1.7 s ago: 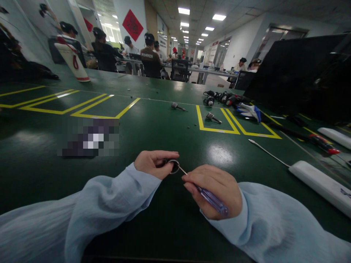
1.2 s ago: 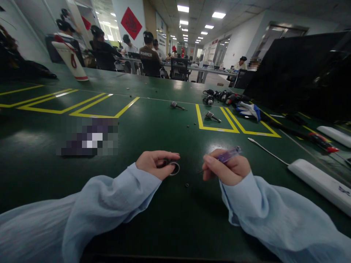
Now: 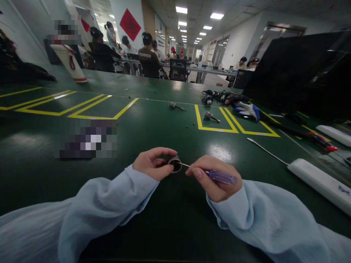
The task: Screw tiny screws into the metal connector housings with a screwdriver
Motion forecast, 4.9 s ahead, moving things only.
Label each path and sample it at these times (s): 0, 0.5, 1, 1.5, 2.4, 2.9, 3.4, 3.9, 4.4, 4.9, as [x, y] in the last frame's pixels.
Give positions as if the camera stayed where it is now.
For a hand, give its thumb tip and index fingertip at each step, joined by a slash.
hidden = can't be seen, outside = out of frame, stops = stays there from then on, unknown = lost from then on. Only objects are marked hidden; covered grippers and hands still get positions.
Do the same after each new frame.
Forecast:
purple-handled screwdriver: [213, 175] [208, 195] [210, 188] [209, 188] [208, 201] [203, 205] [202, 206] [201, 205] [209, 163] [205, 129]
metal connector housing: [175, 164] [173, 167] [174, 168] [174, 168] [174, 166] [175, 167] [174, 166] [174, 166] [155, 136] [153, 114]
left hand: [177, 167]/[176, 154] [174, 165]/[177, 157] [174, 167]/[180, 160] [174, 167]/[180, 161] [171, 165]/[179, 161] [172, 165]/[179, 159] [171, 164]/[178, 160] [172, 165]/[179, 161] [155, 134]/[154, 130] [152, 113]/[153, 110]
right hand: [195, 172]/[188, 174] [188, 186]/[183, 185] [190, 182]/[183, 182] [188, 183]/[183, 184] [187, 189]/[183, 188] [184, 192]/[182, 191] [184, 194]/[180, 192] [182, 190]/[180, 189] [195, 159]/[191, 160] [196, 125]/[195, 128]

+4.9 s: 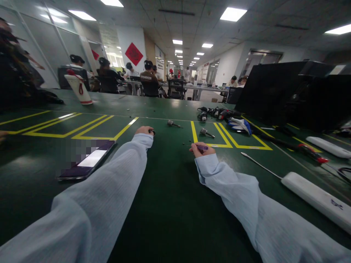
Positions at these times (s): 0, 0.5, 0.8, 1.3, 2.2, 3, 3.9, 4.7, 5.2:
purple-handled screwdriver: [200, 148] [201, 147] [204, 146] [201, 142] [185, 145] [185, 194] [204, 185] [200, 193] [210, 181]
metal connector housing: [171, 123] [171, 123] [171, 123] [175, 124] [177, 149] [173, 188] [168, 168] [173, 183] [170, 181]
left hand: [152, 132]/[153, 130] [157, 141]/[158, 135] [180, 177]/[184, 173] [177, 124]/[174, 117] [177, 152]/[181, 145] [170, 196]/[179, 183] [167, 172]/[172, 163] [167, 185]/[176, 178] [171, 186]/[180, 185]
right hand: [191, 144]/[191, 147] [194, 143]/[193, 146] [196, 141]/[195, 142] [198, 139]/[195, 138] [182, 151]/[180, 148] [184, 194]/[174, 194] [192, 182]/[188, 191] [186, 194]/[183, 202] [195, 176]/[196, 190]

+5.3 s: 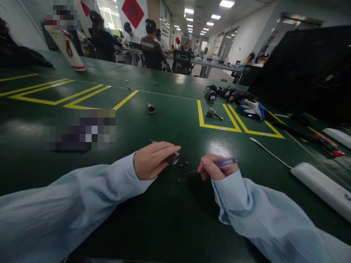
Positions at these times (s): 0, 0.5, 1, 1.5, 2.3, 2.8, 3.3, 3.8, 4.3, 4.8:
purple-handled screwdriver: [219, 164] [216, 165] [215, 157] [218, 159] [213, 187] [200, 195] [199, 195] [198, 201] [194, 201] [194, 196]
metal connector housing: [173, 157] [169, 147] [172, 153] [172, 154] [176, 157] [172, 158] [172, 158] [170, 155] [171, 158] [165, 160]
tiny dark ring screw: [179, 180] [183, 181] [195, 185] [194, 185] [178, 162] hidden hidden hidden hidden hidden
left hand: [168, 158]/[181, 152] [170, 156]/[172, 140] [173, 160]/[174, 146] [172, 161]/[174, 148] [175, 165]/[179, 149] [174, 160]/[174, 152] [173, 160]/[174, 152] [173, 156]/[172, 150] [175, 159]/[174, 153] [169, 162]/[168, 154]
right hand: [202, 158]/[200, 174] [197, 158]/[197, 175] [201, 150]/[201, 164] [202, 154]/[207, 172] [195, 180]/[188, 180] [186, 186]/[179, 185] [185, 188]/[179, 186] [182, 199]/[176, 200] [177, 198]/[172, 200] [179, 192]/[174, 193]

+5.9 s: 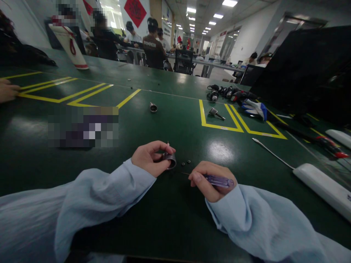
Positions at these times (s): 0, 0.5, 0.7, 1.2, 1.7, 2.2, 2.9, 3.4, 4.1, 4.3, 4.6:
purple-handled screwdriver: [213, 180] [207, 179] [208, 180] [215, 169] [212, 169] [219, 168] [212, 188] [204, 198] [202, 205] stops
left hand: [174, 161]/[172, 154] [175, 165]/[176, 155] [177, 170]/[178, 159] [177, 170]/[179, 159] [177, 170]/[178, 158] [176, 162]/[173, 152] [177, 162]/[178, 148] [176, 160]/[178, 151] stops
right hand: [192, 174]/[190, 183] [189, 175]/[188, 185] [189, 175]/[188, 184] [199, 163]/[196, 176] [194, 163]/[193, 175] [201, 161]/[198, 171] [193, 179]/[187, 179] [187, 187]/[182, 186] [185, 193]/[180, 190] [185, 191]/[181, 190] [184, 193]/[179, 192]

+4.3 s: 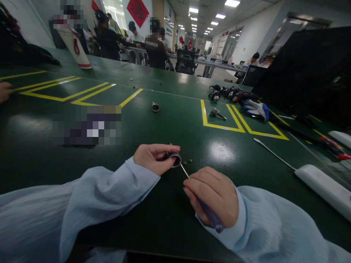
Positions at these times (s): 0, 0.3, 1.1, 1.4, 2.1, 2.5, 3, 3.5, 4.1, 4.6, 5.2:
purple-handled screwdriver: [203, 205] [203, 206] [218, 167] [217, 164] [216, 189] [213, 193] [211, 197] [206, 195] stops
tiny dark ring screw: [185, 162] [185, 162] [186, 164] [183, 178] [182, 159] hidden hidden hidden hidden hidden hidden
right hand: [188, 190]/[184, 189] [187, 192]/[181, 191] [202, 158]/[201, 170] [204, 156]/[205, 171] [197, 181]/[191, 178] [193, 184]/[188, 182] [191, 186]/[186, 184] [188, 184]/[183, 182] [189, 186]/[183, 185] [187, 188]/[182, 187] [189, 186]/[184, 185]

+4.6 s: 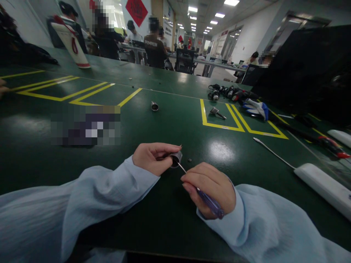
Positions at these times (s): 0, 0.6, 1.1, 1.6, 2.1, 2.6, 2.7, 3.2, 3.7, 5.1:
purple-handled screwdriver: [203, 195] [205, 194] [208, 192] [205, 187] [209, 184] [207, 181] [212, 181] [208, 185] [208, 192] [207, 193]
metal connector housing: [175, 159] [176, 156] [175, 154] [176, 156] [176, 156] [176, 156] [174, 153] [176, 155] [175, 156] [147, 101]
left hand: [177, 157]/[181, 151] [178, 157]/[180, 148] [174, 156]/[181, 147] [174, 158]/[182, 150] [175, 159]/[181, 150] [175, 158]/[179, 149] [176, 155]/[178, 144] [179, 157]/[179, 145] [176, 155]/[179, 147] [148, 104]/[147, 95]
right hand: [187, 186]/[182, 185] [188, 184]/[184, 183] [190, 181]/[185, 181] [189, 178]/[184, 179] [191, 175]/[186, 178] [191, 174]/[186, 178] [193, 173]/[187, 177] [191, 176]/[184, 175] [190, 178]/[184, 178] [190, 189]/[185, 186]

